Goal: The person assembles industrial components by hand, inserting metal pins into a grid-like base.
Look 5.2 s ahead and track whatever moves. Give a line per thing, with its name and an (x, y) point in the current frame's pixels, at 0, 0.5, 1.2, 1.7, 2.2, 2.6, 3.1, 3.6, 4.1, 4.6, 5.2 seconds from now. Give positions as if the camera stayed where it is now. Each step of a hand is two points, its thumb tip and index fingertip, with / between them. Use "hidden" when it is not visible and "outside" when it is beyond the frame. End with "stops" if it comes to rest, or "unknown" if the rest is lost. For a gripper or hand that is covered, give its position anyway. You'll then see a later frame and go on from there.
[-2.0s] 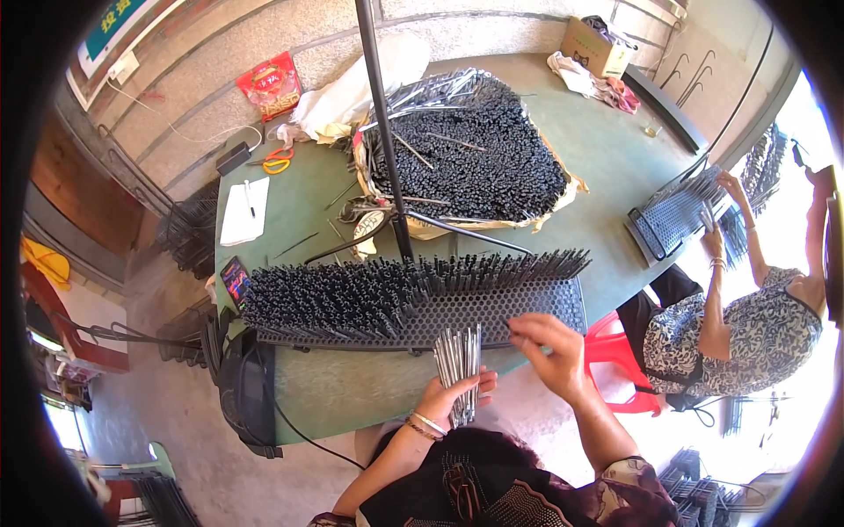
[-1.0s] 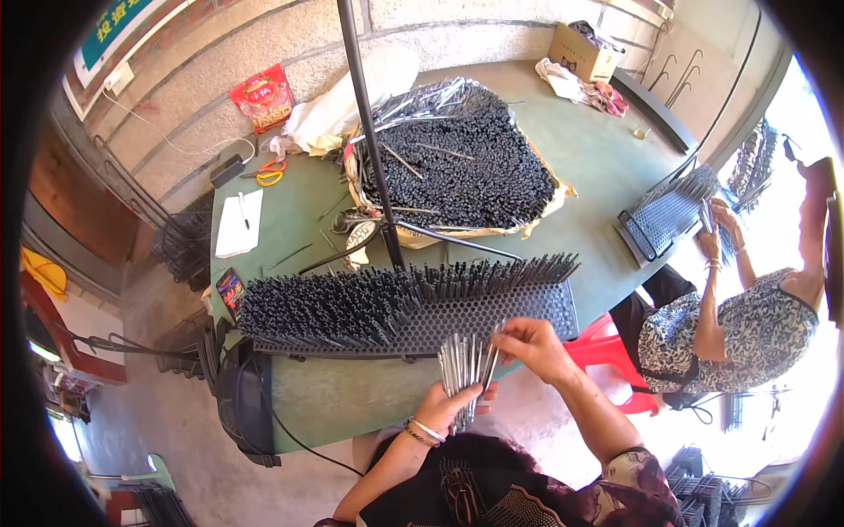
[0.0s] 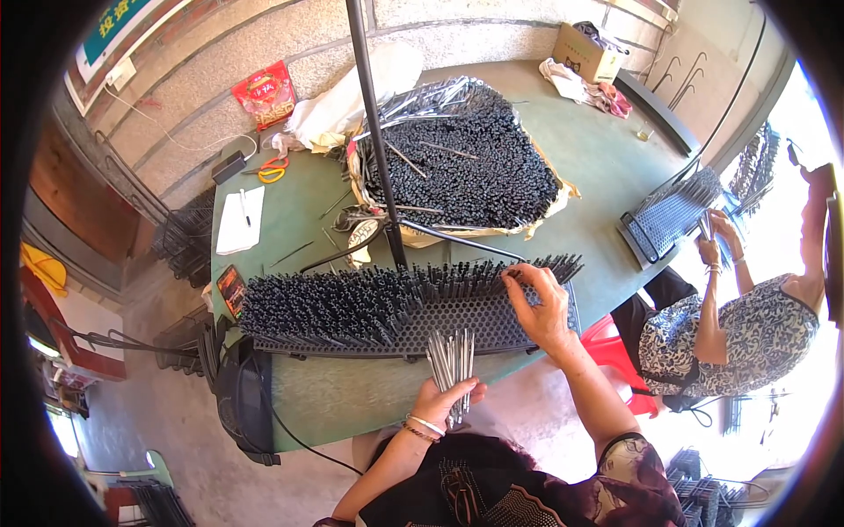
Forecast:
thin metal pins: hidden hidden hidden (487, 361) (484, 370) (495, 365) (492, 366) (496, 363) (506, 354) hidden hidden
right hand: (511, 282)/(515, 269) (507, 285)/(510, 271) (499, 321)/(500, 307) (493, 342)/(492, 337) (487, 348)/(485, 345) (504, 338)/(501, 334) (497, 413)/(474, 402) (498, 414)/(481, 403) (516, 380)/(507, 372) (560, 258)/(564, 251) (541, 275)/(547, 266)

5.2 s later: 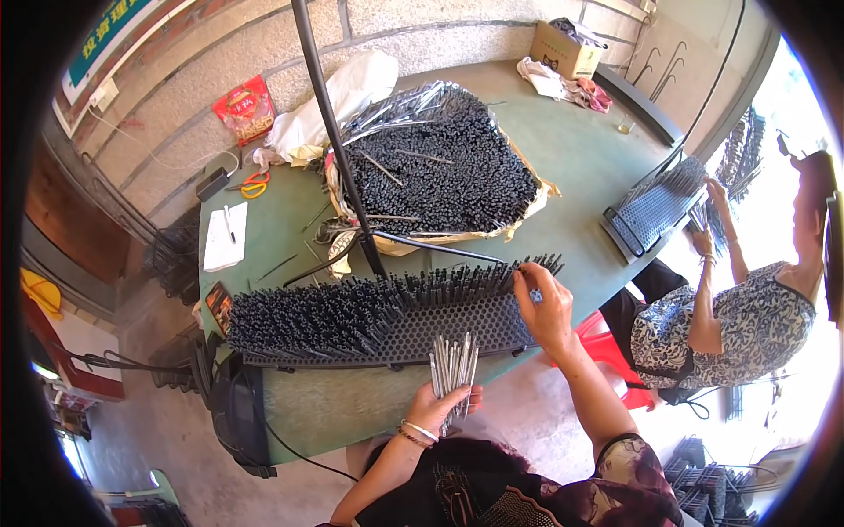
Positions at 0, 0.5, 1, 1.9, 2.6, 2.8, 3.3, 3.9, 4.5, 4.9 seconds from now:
right hand: (521, 277)/(526, 268) (517, 290)/(519, 279) (481, 362)/(482, 359) (517, 296)/(523, 282) (511, 283)/(515, 270) (514, 281)/(519, 267) (509, 285)/(509, 266) (496, 297)/(492, 278) (490, 362)/(482, 347) (487, 389)/(480, 376)

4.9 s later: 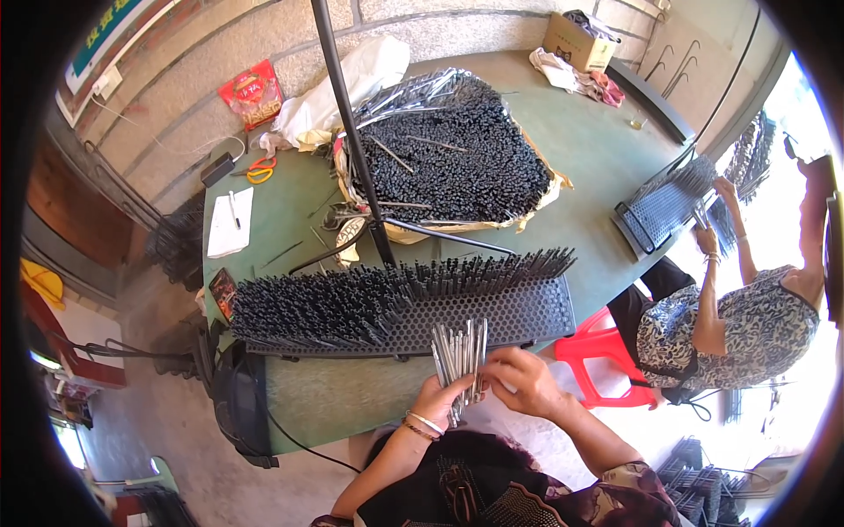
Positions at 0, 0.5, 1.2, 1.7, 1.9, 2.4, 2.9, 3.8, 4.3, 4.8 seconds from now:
thin metal pins: hidden (478, 364) (486, 373) (495, 372) (535, 318) (542, 262) (543, 259) (549, 265) hidden hidden
right hand: (495, 382)/(488, 369) (500, 397)/(484, 388) (492, 341)/(489, 334) (504, 343)/(499, 337) (554, 294)/(549, 286) (557, 255)/(556, 245) (558, 257)/(558, 246) (560, 264)/(562, 254) (544, 265)/(543, 247) (506, 380)/(494, 369)

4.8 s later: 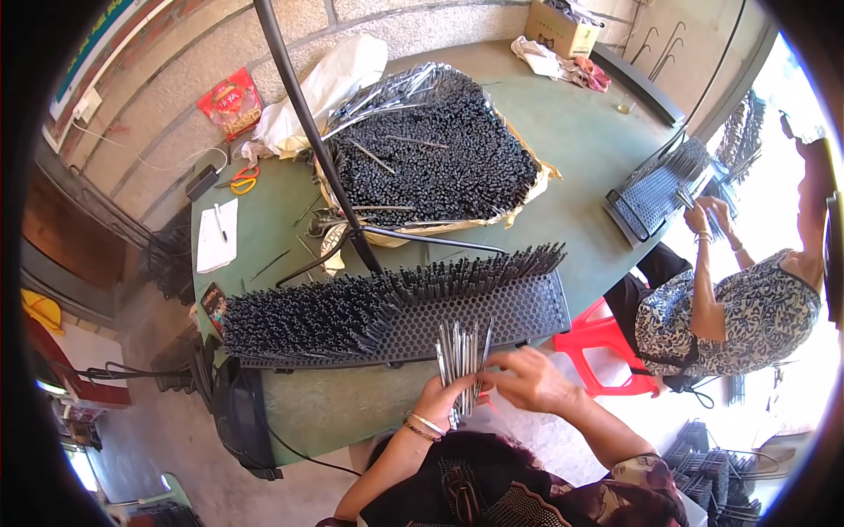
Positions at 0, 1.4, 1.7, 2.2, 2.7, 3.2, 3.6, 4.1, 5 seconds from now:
right hand: (502, 382)/(488, 372) (569, 263)/(570, 253) (560, 252)/(560, 241) (556, 251)/(557, 241) (543, 268)/(542, 251) (557, 258)/(558, 243) (496, 346)/(499, 337) (548, 268)/(548, 257) (534, 271)/(536, 258)

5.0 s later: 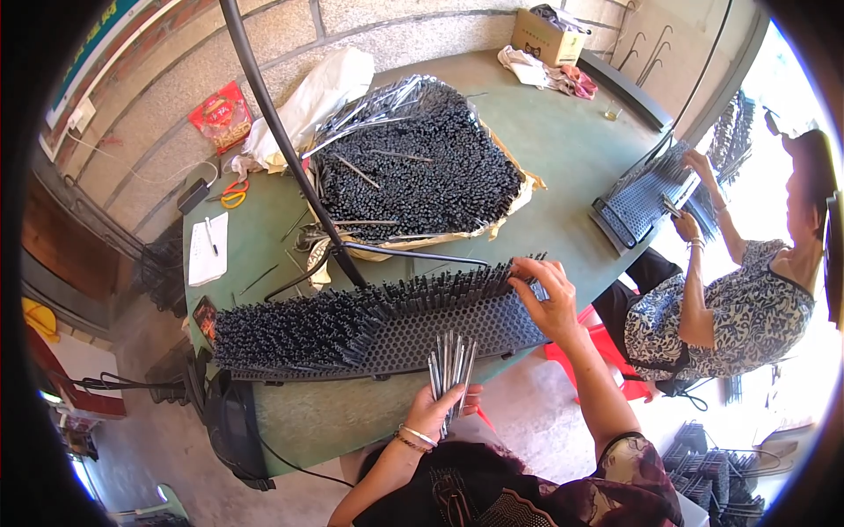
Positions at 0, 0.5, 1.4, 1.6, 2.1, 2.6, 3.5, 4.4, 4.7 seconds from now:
thin metal pins: hidden hidden hidden hidden hidden hidden (468, 384) (480, 381) (513, 346)
right hand: (516, 282)/(517, 269) (497, 325)/(500, 312) (546, 267)/(546, 259) (543, 267)/(544, 257) (526, 286)/(524, 272) (535, 298)/(533, 287) (479, 365)/(478, 362) (490, 362)/(489, 357) (527, 333)/(526, 327)

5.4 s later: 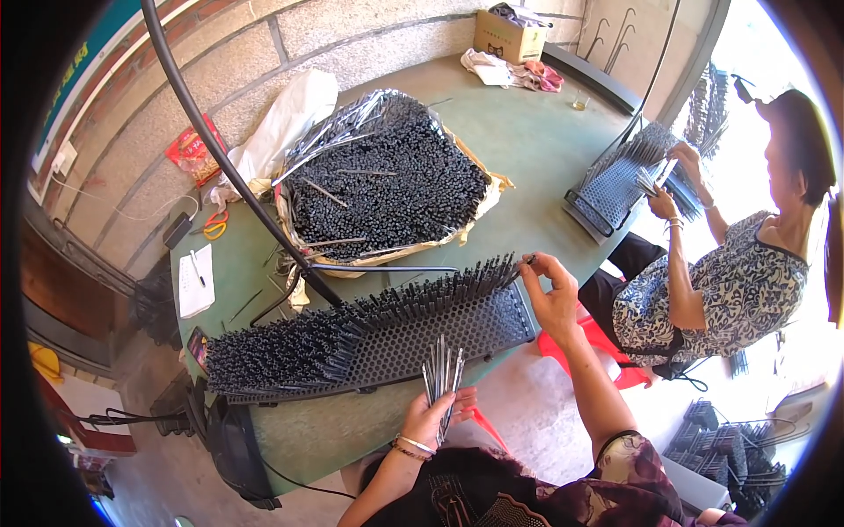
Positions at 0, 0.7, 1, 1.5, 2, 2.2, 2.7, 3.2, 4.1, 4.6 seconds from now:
thin metal pins: hidden hidden hidden hidden hidden hidden (461, 390) (507, 329) (511, 280) hidden
right hand: (525, 269)/(531, 260) (523, 274)/(521, 264) (522, 274)/(520, 265) (523, 268)/(525, 257) (517, 280)/(517, 268) (504, 313)/(504, 305) (468, 367)/(466, 364) (528, 306)/(528, 301) (524, 266)/(530, 262) (502, 314)/(507, 303)

